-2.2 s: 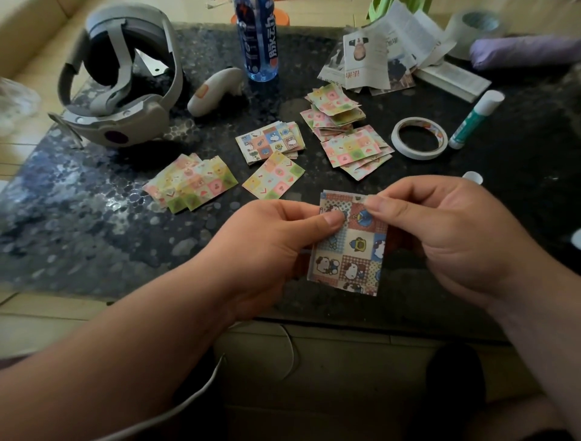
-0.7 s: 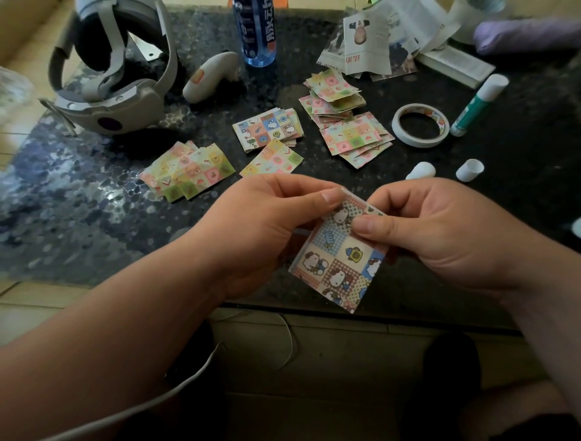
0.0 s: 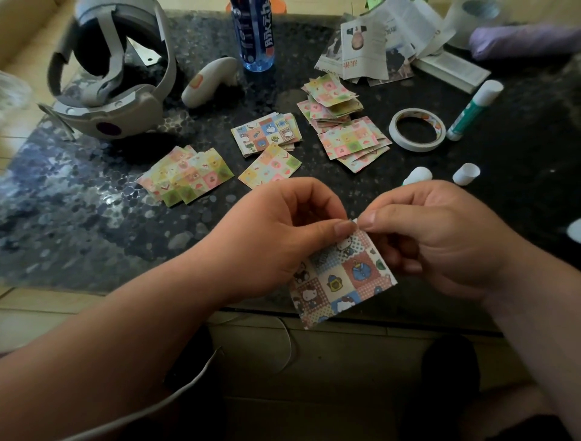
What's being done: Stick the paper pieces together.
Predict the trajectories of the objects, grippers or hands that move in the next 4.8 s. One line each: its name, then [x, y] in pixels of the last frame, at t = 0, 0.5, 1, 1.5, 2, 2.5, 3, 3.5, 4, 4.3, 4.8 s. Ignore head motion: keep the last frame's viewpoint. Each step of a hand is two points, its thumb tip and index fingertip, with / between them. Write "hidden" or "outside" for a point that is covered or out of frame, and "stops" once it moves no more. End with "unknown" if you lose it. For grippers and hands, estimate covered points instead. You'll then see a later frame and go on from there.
blue and red cartoon patchwork paper: [340, 275] [355, 253] [370, 255] [341, 248] [345, 227] [347, 230] [347, 233] [352, 233] [345, 228] [342, 237] [330, 239]
left hand: [350, 229]/[344, 226] [345, 232]/[342, 230] [331, 257]/[329, 250] [320, 228]/[315, 195] [319, 220]/[325, 235] [323, 220]/[325, 239] [329, 212]/[336, 225] [337, 213]/[343, 221] [340, 216]/[341, 228] [350, 237]/[348, 245] [353, 237]/[335, 237]
right hand: [357, 225]/[359, 244] [352, 223]/[359, 242] [347, 232]/[351, 251] [357, 197]/[351, 211] [392, 155]/[366, 171] [359, 200]/[360, 215] [361, 203]/[361, 213] [358, 201]/[367, 210] [365, 210]/[363, 220] [354, 218]/[367, 222] [353, 221]/[370, 210]

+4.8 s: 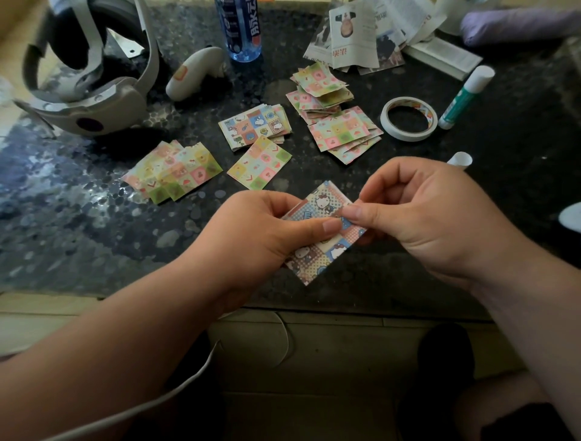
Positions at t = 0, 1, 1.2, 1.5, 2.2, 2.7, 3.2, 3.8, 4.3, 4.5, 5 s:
blue and red cartoon patchwork paper: [320, 233] [303, 247] [304, 254] [303, 254] [318, 272] [329, 275] [323, 280] [326, 279] [326, 277] [326, 280] [322, 262]
left hand: [343, 230]/[325, 230] [347, 358]/[338, 255] [347, 360]/[333, 256] [345, 356]/[331, 254] [308, 267]/[290, 236] [318, 270]/[309, 249] [318, 311]/[318, 257] [315, 316]/[326, 268] [317, 315]/[326, 278] [320, 299]/[325, 283] [296, 218]/[297, 229]
right hand: [343, 214]/[360, 202] [287, 275]/[300, 223] [287, 262]/[304, 213] [297, 264]/[321, 218] [322, 305]/[334, 239] [313, 337]/[334, 280] [339, 313]/[345, 238] [326, 312]/[322, 247] [329, 287]/[324, 258] [330, 287]/[325, 255] [334, 255]/[339, 264]

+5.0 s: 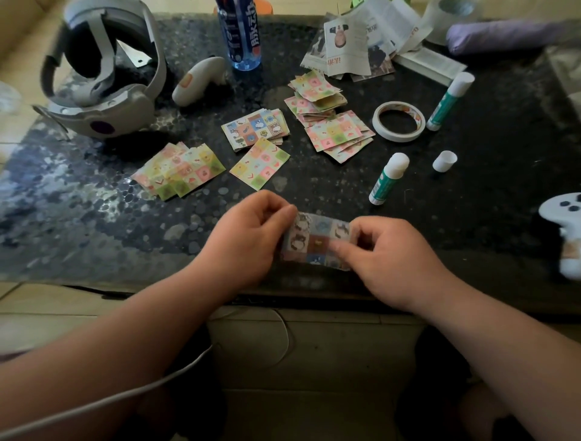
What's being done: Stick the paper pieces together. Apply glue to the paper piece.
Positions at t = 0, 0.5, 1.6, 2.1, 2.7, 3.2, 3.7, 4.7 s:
blue and red cartoon patchwork paper: [317, 241] [315, 245] [285, 199] [295, 186] [312, 113] stops
left hand: [294, 208]/[295, 218] [346, 315]/[320, 241] [272, 186]/[258, 187] [269, 188]/[267, 192] [315, 118]/[307, 115] [255, 167]/[247, 156] [258, 175]/[239, 157] [205, 186]/[185, 159]
right hand: [329, 243]/[333, 251] [329, 238]/[335, 260] [312, 202]/[309, 209] [315, 204]/[315, 206] [326, 204]/[322, 206] [320, 202]/[317, 203] [286, 195]/[280, 198] [270, 190]/[266, 195]

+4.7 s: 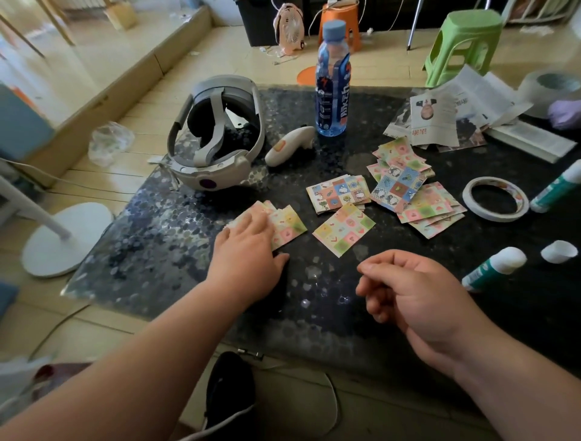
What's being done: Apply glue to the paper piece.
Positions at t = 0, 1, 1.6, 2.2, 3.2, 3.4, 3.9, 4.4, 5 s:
pastel patterned paper with white back: [277, 229] [297, 251] [387, 305] [404, 293] [395, 328] stops
pastel patterned paper with white back: hidden hidden [384, 299] [398, 287] [387, 322] stops
pastel patterned paper with white back: hidden hidden [319, 257] [319, 257] [312, 250] [378, 265] [416, 273] [430, 285] [430, 285]
left hand: [289, 248]/[273, 218] [306, 264]/[284, 245] [388, 299]/[387, 315] [349, 272]/[336, 271] [310, 256]/[295, 257] [348, 261]/[350, 269] [369, 294]/[359, 245] [413, 318]/[397, 290] [451, 306]/[435, 312]
right hand: [362, 268]/[358, 273] [366, 279]/[362, 290] [407, 302]/[409, 314] [439, 314]/[443, 319] [408, 323]/[408, 318] [408, 281]/[408, 305] [421, 288]/[441, 300] [468, 314]/[491, 320] [469, 261]/[478, 272]

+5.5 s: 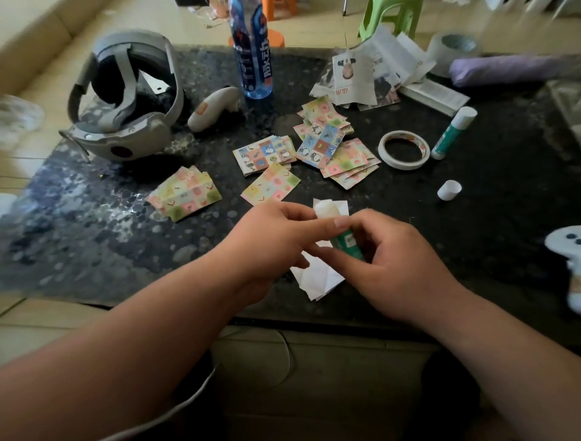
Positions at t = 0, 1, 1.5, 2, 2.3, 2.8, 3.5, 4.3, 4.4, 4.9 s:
pastel patterned paper with white back: [320, 275] [320, 275] [320, 275] [320, 275] [320, 275] [320, 275] [320, 275] [313, 267] stops
pastel patterned paper with white back: [317, 271] [317, 271] [309, 262] [316, 264] [309, 260] [216, 205] [199, 209] stops
green and white glue stick: [340, 233] [337, 209] [367, 203] [366, 193] [363, 196] [354, 208] [351, 204] [316, 234] [313, 236] [308, 236]
left hand: [350, 223]/[338, 240] [330, 201]/[330, 211] [295, 252]/[278, 226] [294, 256]/[293, 241] [287, 254]/[281, 259] [195, 203]/[188, 211] [341, 358]/[329, 277] [325, 349]/[330, 272] [324, 349]/[331, 271] [333, 329]/[331, 273]
right hand: [319, 247]/[337, 239] [342, 214]/[327, 226] [367, 188]/[347, 207] [367, 182]/[354, 202] [363, 184]/[353, 206] [354, 199]/[348, 209] [344, 194]/[343, 197] [300, 235]/[309, 235] [299, 237]/[306, 236] [295, 238]/[298, 234]

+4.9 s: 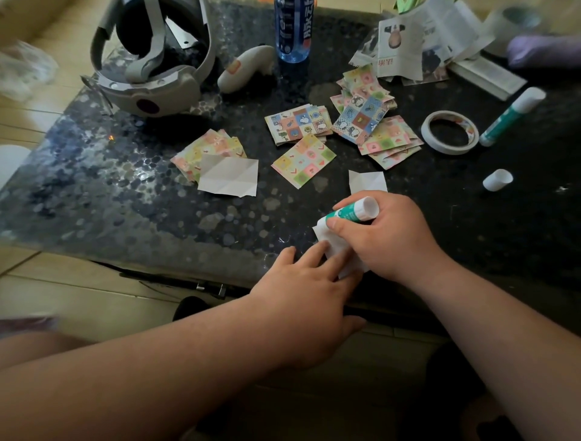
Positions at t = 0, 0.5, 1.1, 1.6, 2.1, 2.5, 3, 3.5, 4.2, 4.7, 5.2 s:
green and white glue stick: [348, 215] [350, 216] [357, 217] [357, 217] [369, 210] [373, 209] [403, 191] [446, 187] [440, 200] [425, 219] [392, 229]
left hand: [368, 314]/[366, 256] [363, 330]/[366, 257] [363, 333]/[366, 258] [375, 323]/[366, 258] [375, 325]/[366, 260] [374, 325]/[365, 260] [376, 300]/[365, 265] [350, 251]/[319, 190] [337, 232]/[364, 207] [347, 237]/[359, 215] [336, 249]/[346, 228]
right hand: [332, 216]/[336, 211] [334, 216]/[341, 212] [337, 220]/[343, 217] [341, 216]/[348, 213] [352, 208]/[361, 209] [354, 206]/[366, 209] [380, 188]/[387, 192] [428, 173]/[430, 183] [423, 191]/[421, 200] [402, 216]/[410, 214] [370, 230]/[377, 223]

